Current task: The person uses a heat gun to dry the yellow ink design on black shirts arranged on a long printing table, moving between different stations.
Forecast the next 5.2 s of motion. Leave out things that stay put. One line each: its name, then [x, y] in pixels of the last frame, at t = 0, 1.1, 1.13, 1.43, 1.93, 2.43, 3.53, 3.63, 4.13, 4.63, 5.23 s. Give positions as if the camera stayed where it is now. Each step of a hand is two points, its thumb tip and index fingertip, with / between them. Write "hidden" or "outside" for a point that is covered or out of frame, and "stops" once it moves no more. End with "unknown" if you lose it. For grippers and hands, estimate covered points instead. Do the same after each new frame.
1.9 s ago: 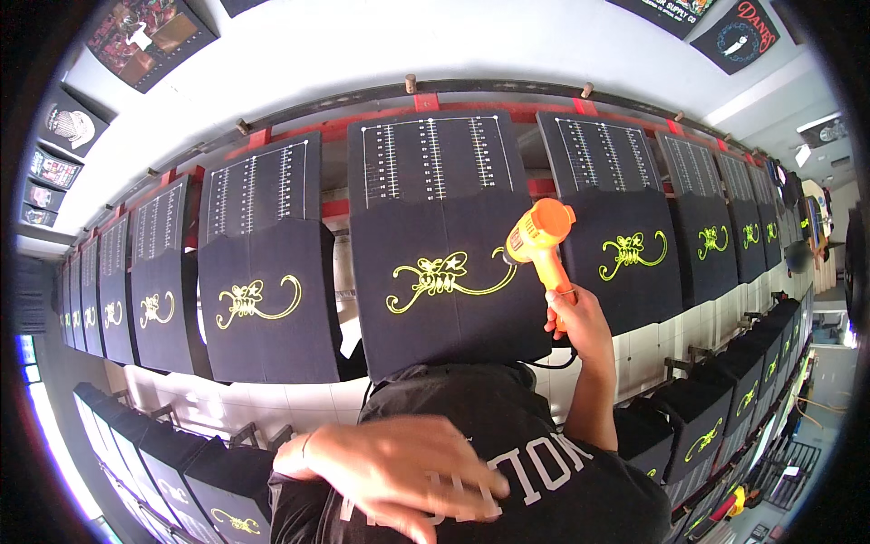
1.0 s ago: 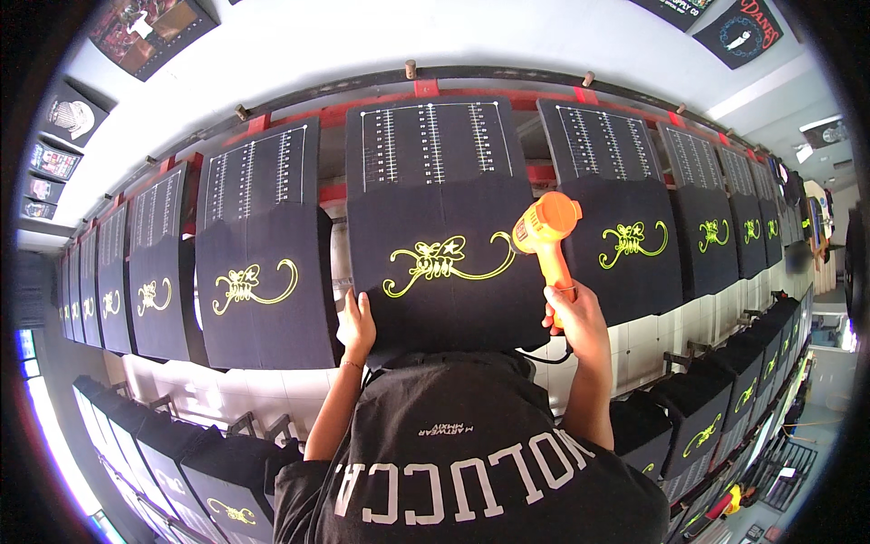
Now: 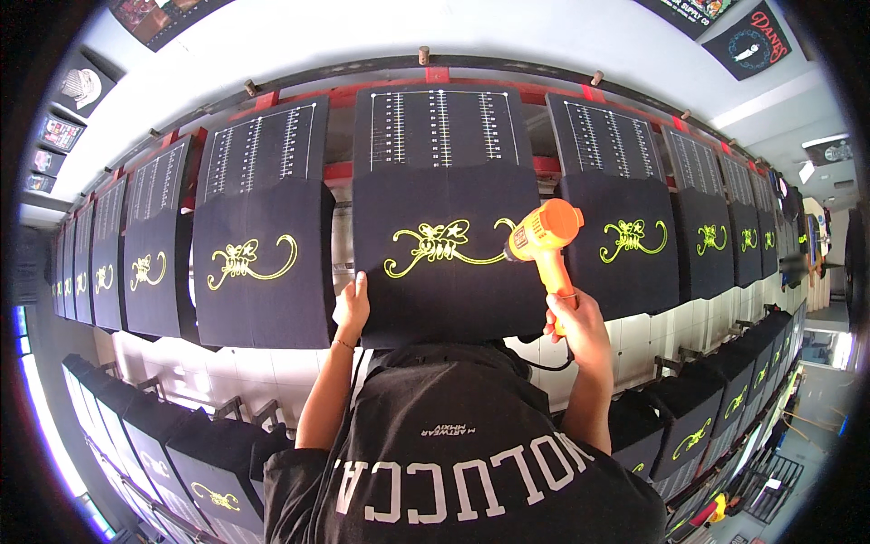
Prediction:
orange heat gun: [546, 241] [515, 245] [514, 244] [503, 243] [483, 231] [470, 232] [484, 200] [488, 200] [480, 206] [476, 210] [480, 228]
left hand: [364, 275]/[360, 290] [362, 289]/[370, 305] [362, 289]/[370, 305] [362, 291]/[369, 300] [366, 290]/[371, 291] [365, 271]/[370, 273] [367, 272]/[360, 271] [368, 272]/[361, 272] [370, 284]/[369, 266] [369, 274]/[360, 270] [369, 273]/[362, 271]
right hand: [552, 294]/[550, 301] [525, 304]/[525, 309] [523, 305]/[523, 309] [517, 302]/[518, 306] [492, 293]/[494, 297] [480, 293]/[484, 298] [484, 256]/[488, 266] [492, 254]/[494, 265] [482, 261]/[486, 271] [480, 269]/[483, 278] [487, 288]/[490, 296]

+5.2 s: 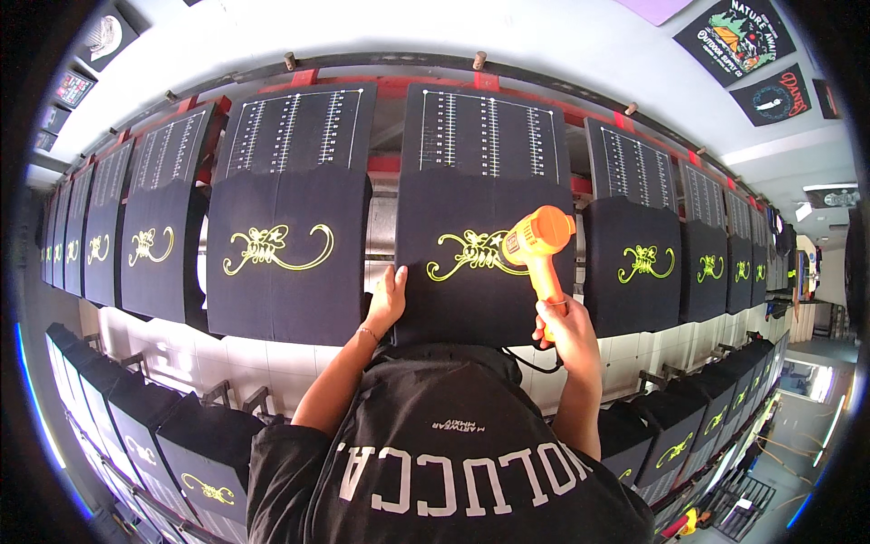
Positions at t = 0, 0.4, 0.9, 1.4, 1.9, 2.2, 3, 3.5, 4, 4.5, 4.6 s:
orange heat gun: [538, 245] [526, 252] [512, 248] [518, 231] [518, 220] [503, 218] [518, 220] [516, 247] [506, 244] [486, 243] [488, 241]
left hand: [404, 271]/[392, 267] [404, 270]/[393, 267] [410, 274]/[397, 266] [401, 274]/[396, 265] [399, 276]/[397, 260] [405, 272]/[394, 265] [396, 283]/[391, 274] [278, 308]/[272, 300] [252, 314]/[234, 304] stops
right hand: [542, 301]/[539, 308] [535, 310]/[533, 315] [520, 311]/[518, 314] [530, 285]/[528, 293] [525, 276]/[524, 283] [511, 277]/[511, 281] [524, 278]/[525, 285] [526, 307]/[524, 308] [504, 304]/[505, 310] [495, 303]/[496, 306] [495, 302]/[496, 305]

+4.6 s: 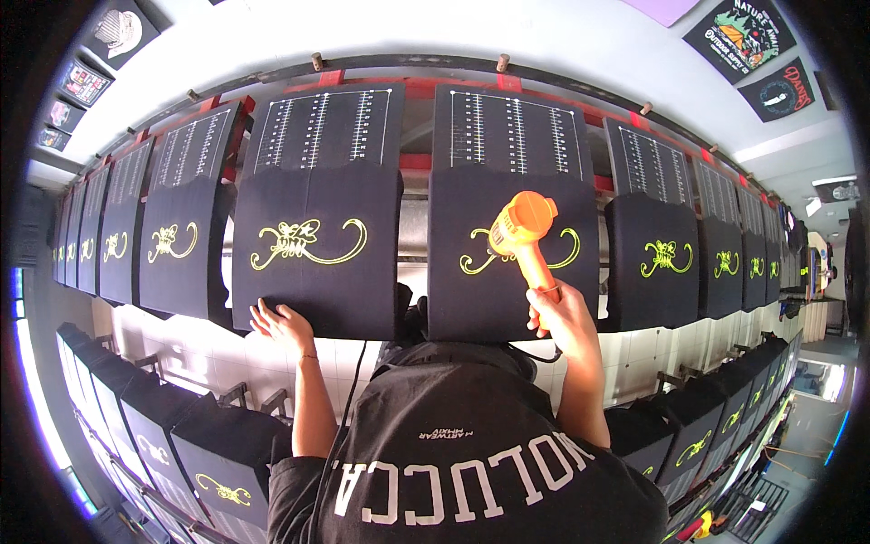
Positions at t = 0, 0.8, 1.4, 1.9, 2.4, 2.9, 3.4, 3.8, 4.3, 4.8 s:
orange heat gun: [523, 231] [513, 209] [498, 212] [517, 213] [559, 233] [540, 243] [522, 234] [522, 246] [507, 254] [491, 249]
right hand: [532, 289]/[531, 294] [525, 265]/[524, 270] [514, 271]/[516, 275] [533, 269]/[534, 275] [564, 289]/[562, 295] [552, 298]/[551, 303] [531, 293]/[531, 296] [533, 306]/[533, 310] [525, 315]/[522, 316] [512, 310]/[510, 309]

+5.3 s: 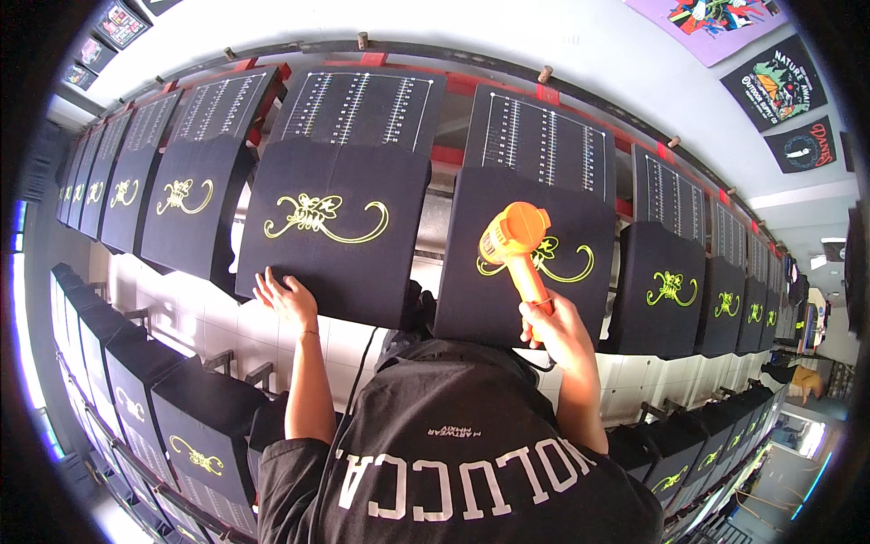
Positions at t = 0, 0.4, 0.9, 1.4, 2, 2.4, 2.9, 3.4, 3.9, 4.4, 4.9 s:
orange heat gun: [515, 241] [522, 246] [438, 226] [382, 180] [375, 196] [372, 196] [374, 192] [390, 195] [393, 199] [392, 200] [387, 210]
black power cord: [359, 373] [359, 373] [260, 382] [153, 309] [160, 305] [182, 309] [207, 317] stops
left hand: [284, 279]/[267, 269] [300, 275]/[318, 276] [169, 486]/[185, 491] [78, 361]/[81, 359] [89, 332]/[91, 330] [89, 340]/[94, 338] [176, 207]/[181, 207] [185, 249]/[171, 256] stops
right hand: [524, 303]/[522, 302] [530, 309]/[527, 311] [447, 290]/[449, 295] [378, 234]/[375, 237] [359, 240]/[365, 242] [355, 240]/[362, 244] [358, 234]/[369, 235] [372, 240]/[383, 239] [381, 244]/[389, 242] [380, 247]/[389, 248] [374, 260]/[381, 259]

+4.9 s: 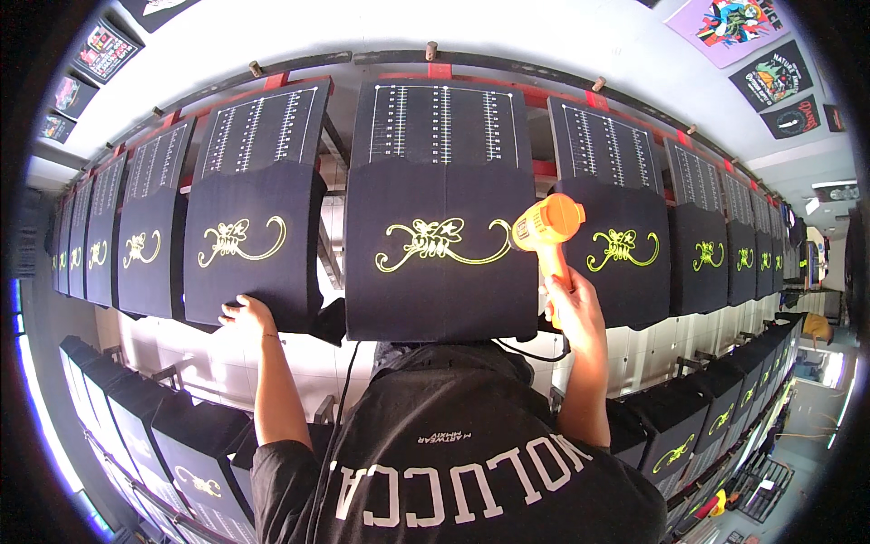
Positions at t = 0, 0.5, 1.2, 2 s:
orange heat gun: [548, 231] [542, 241] [530, 248] [510, 247]
right hand: [549, 278]/[545, 275] [551, 288]/[546, 284] [541, 296]/[535, 291] [524, 296]/[518, 285]

